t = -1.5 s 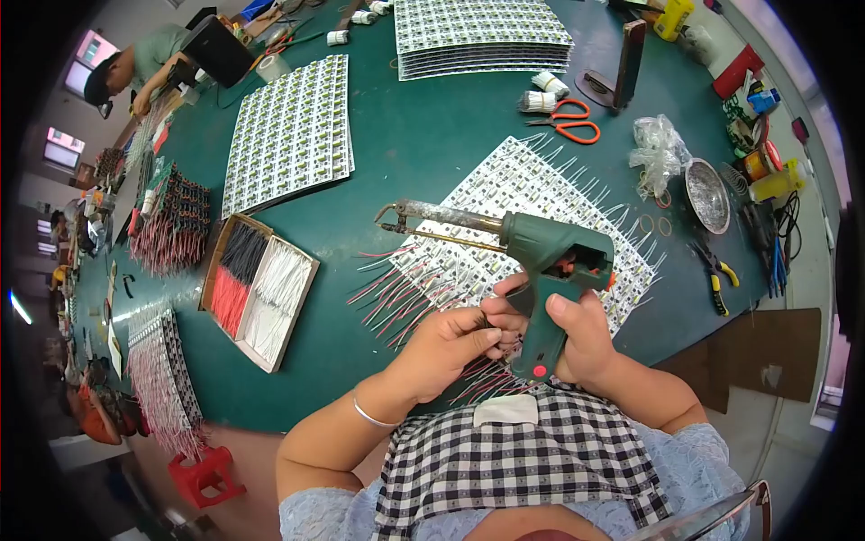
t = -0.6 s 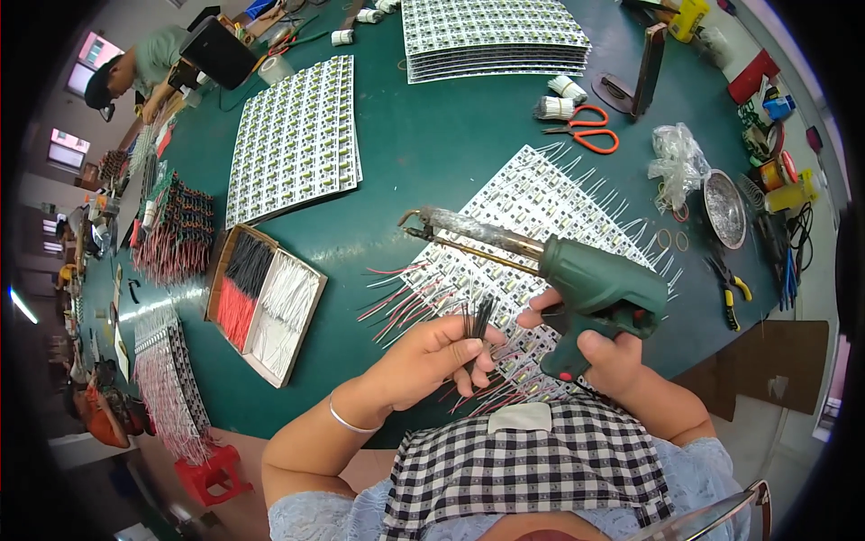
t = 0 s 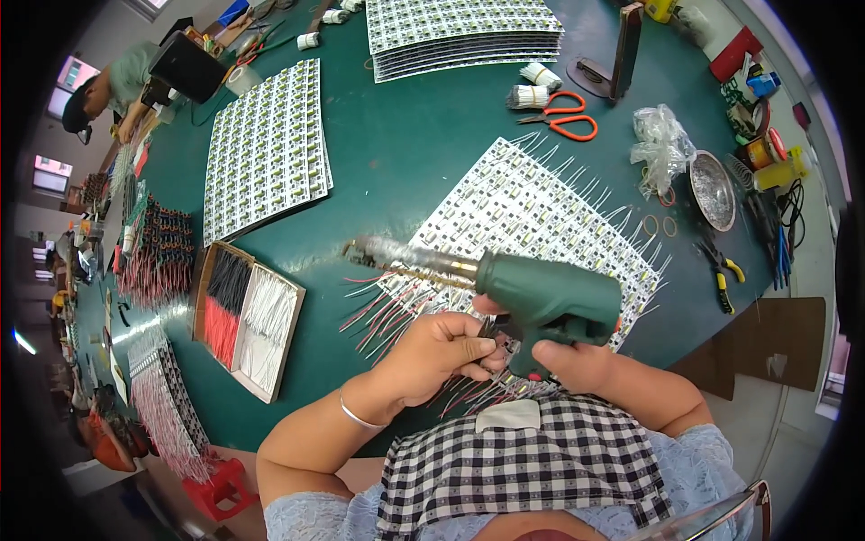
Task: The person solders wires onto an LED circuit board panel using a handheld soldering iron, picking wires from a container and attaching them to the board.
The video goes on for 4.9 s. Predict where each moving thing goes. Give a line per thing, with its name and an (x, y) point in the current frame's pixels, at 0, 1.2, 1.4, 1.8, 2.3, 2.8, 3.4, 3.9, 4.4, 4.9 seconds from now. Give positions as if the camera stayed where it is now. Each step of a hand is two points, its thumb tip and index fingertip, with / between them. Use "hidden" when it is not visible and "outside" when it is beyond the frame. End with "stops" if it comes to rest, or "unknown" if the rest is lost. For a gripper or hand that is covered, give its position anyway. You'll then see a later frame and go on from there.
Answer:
green soldering gun: (524, 289) (568, 291) (561, 289) (540, 292) (529, 297) (567, 290) (567, 309) (543, 319) (581, 310) (578, 328)
bunch of short black wires: (487, 333) (421, 273) (421, 273) (421, 274) (420, 273) (418, 271) (436, 287) (436, 287) (432, 285) (452, 300)
left hand: (489, 342)/(502, 344) (399, 277)/(412, 257) (397, 278)/(412, 259) (394, 277)/(412, 258) (395, 278)/(412, 257) (395, 276)/(408, 258) (421, 284)/(428, 268) (419, 282)/(427, 268) (414, 284)/(421, 271) (435, 295)/(442, 279)
right hand: (533, 346)/(505, 288) (568, 338)/(550, 295) (554, 342)/(542, 294) (544, 330)/(529, 304) (535, 334)/(521, 309) (557, 334)/(548, 300) (562, 356)/(553, 334) (558, 348)/(537, 328) (572, 344)/(560, 298) (572, 369)/(564, 341)

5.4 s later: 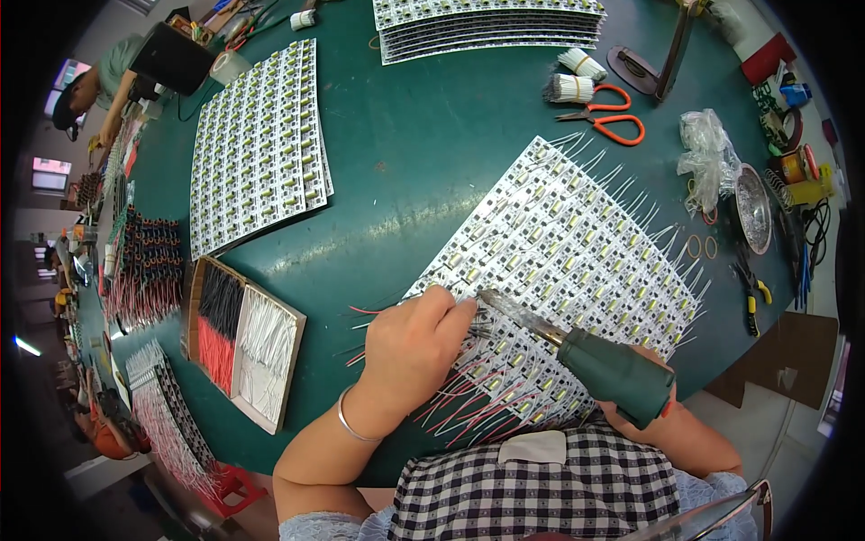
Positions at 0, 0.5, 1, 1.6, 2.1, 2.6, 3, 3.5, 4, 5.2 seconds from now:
green soldering gun: (595, 361) (631, 368) (621, 375) (606, 376) (651, 373) (647, 384) (623, 381) (614, 389) (659, 391) (622, 400)
bunch of short black wires: (474, 329) (473, 327) (491, 343) (490, 345) (488, 340) (498, 360) (505, 355) (506, 353) (498, 357) (516, 366)
left hand: (454, 325)/(465, 307) (443, 332)/(464, 313) (471, 340)/(482, 318) (470, 335)/(479, 318) (471, 334)/(479, 320) (474, 357)/(494, 330) (483, 352)/(494, 331) (485, 348)/(495, 328) (479, 355)/(490, 335) (498, 362)/(510, 349)
right hand: (595, 396)/(585, 369) (621, 395)/(608, 359) (619, 401)/(604, 375) (613, 403)/(595, 383) (636, 409)/(625, 386) (634, 417)/(629, 375) (622, 413)/(612, 386) (612, 420)/(603, 396) (648, 416)/(645, 376) (615, 431)/(611, 408)

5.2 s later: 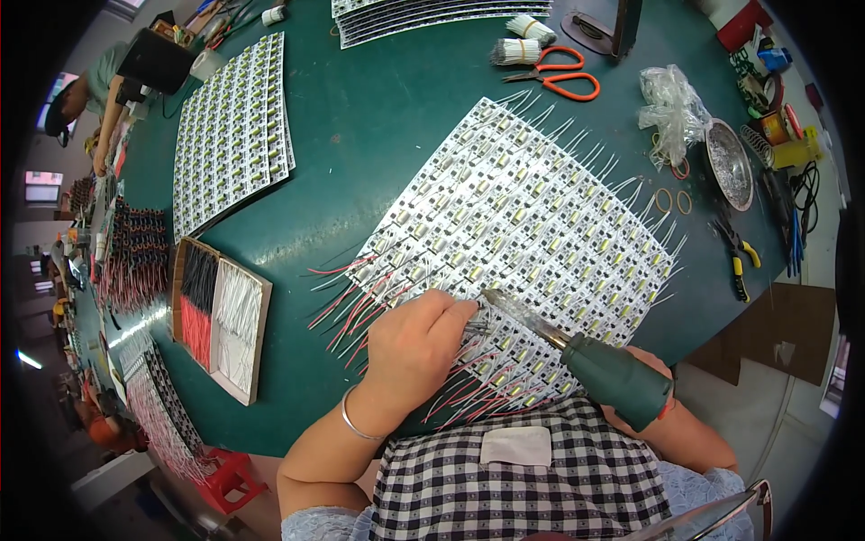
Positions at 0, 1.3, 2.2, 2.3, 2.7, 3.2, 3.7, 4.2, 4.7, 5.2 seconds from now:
green soldering gun: (596, 365) (613, 375) (644, 377) (641, 382) (623, 382) (634, 390) (639, 393) (629, 394) (637, 401) (656, 396)
bunch of short black wires: (474, 326) (490, 341) (474, 381) (498, 374) (503, 350) (503, 368) (503, 389) (518, 365) (517, 363) (515, 384)
left hand: (455, 322)/(466, 308) (475, 333)/(483, 318) (445, 367)/(474, 346) (466, 362)/(496, 341) (477, 346)/(499, 331) unknown
right hand: (591, 399)/(584, 373) (613, 394)/(601, 374) (631, 398)/(622, 375) (627, 403)/(615, 375) (614, 415)/(609, 381) (612, 414)/(612, 383) (619, 408)/(615, 385) (620, 417)/(613, 393) (613, 416)/(615, 386) (644, 414)/(636, 386)

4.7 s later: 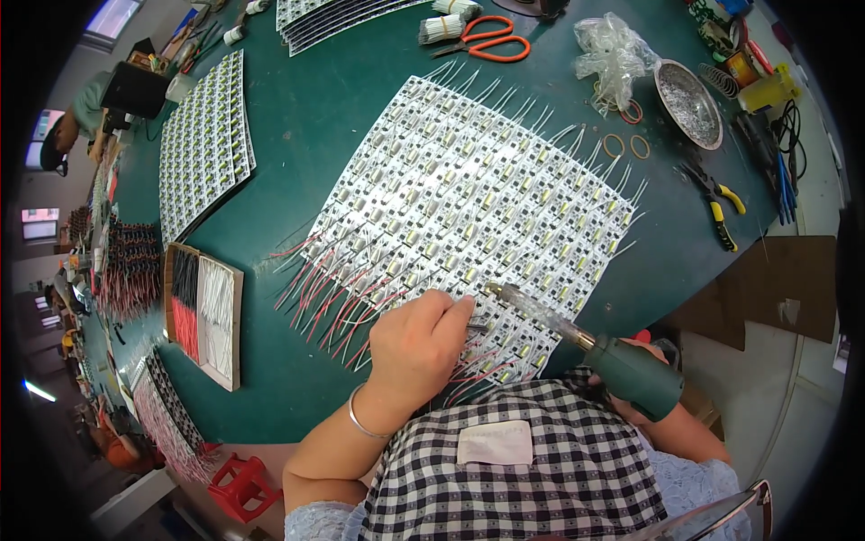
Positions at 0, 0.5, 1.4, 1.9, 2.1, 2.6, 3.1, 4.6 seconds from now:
green soldering gun: (616, 365) (635, 356) (633, 364) (636, 368) (634, 367) (635, 362) (626, 369) (642, 372)
bunch of short black wires: (474, 329) (462, 346) hidden hidden hidden (489, 346) (491, 347) (502, 345)
left hand: (449, 327)/(466, 304) (443, 344)/(457, 313) (456, 311)/(469, 296) (473, 312)/(461, 310) (475, 308)/(465, 302) (464, 342)/(480, 327) (470, 344)/(490, 318) (474, 346)/(496, 328)
right hand: (591, 383)/(589, 350) (622, 378)/(611, 347) (617, 386)/(606, 361) (621, 387)/(606, 371) (628, 381)/(611, 366) (621, 382)/(609, 358) (609, 388)/(599, 367) (623, 391)/(619, 366)

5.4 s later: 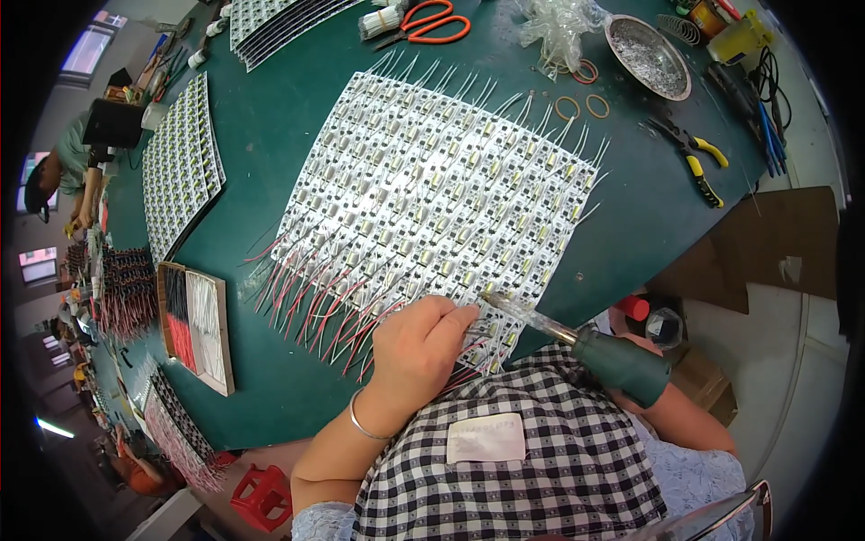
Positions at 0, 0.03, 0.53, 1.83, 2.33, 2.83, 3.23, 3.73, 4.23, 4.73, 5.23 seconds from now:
green soldering gun: (604, 356) (603, 357) (621, 359) (620, 366) (610, 370) (652, 351) (640, 370) (627, 375) (634, 376) (647, 369) (661, 309)
left hand: (457, 325)/(471, 311) (458, 325)/(472, 311) (450, 327)/(468, 313) (476, 335)/(487, 318) (478, 332)/(487, 317) (464, 338)/(478, 321) (495, 345)/(502, 333) (499, 340)/(506, 327) (496, 337)/(507, 328) (488, 345)/(503, 332) (240, 322)/(234, 312)
right hand: (594, 377)/(580, 356) (593, 379)/(580, 356) (595, 379)/(592, 345) (605, 380)/(599, 364) (596, 389)/(595, 361) (641, 389)/(617, 344) (613, 392)/(611, 370) (614, 393)/(610, 375) (613, 394)/(617, 370) (629, 388)/(624, 372) (647, 350)/(625, 310)

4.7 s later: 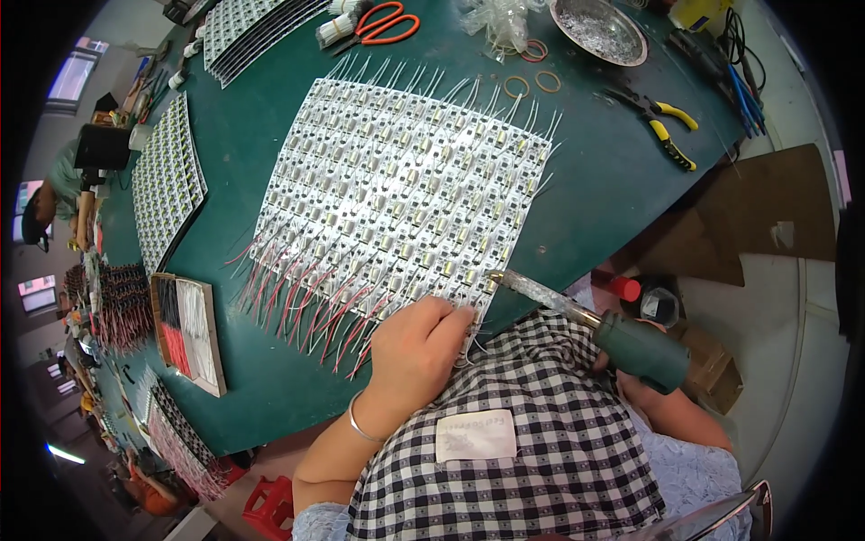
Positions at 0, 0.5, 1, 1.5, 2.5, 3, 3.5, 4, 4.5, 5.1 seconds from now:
green soldering gun: (626, 342) (630, 277) (613, 231) (599, 224) (590, 209) (429, 175) (450, 103) (391, 86) (400, 206) (374, 212)
few short white wires: hidden hidden hidden (201, 302) (189, 303) (391, 301) (243, 226) (262, 213) stops
left hand: (453, 329)/(465, 315) (222, 326)/(217, 318) (156, 314)/(160, 315) (202, 305)/(199, 302) (187, 304)/(189, 304) (383, 312)/(396, 293) (245, 242)/(245, 221) (255, 235)/(259, 223) stops
right hand: (608, 363)/(601, 347) (619, 320)/(594, 282) (610, 272)/(588, 242) (592, 269)/(575, 231) (592, 247)/(567, 221) (431, 257)/(412, 202) (463, 174)/(455, 144) (384, 113)/(403, 110) (412, 260)/(392, 224) (394, 256)/(371, 231)

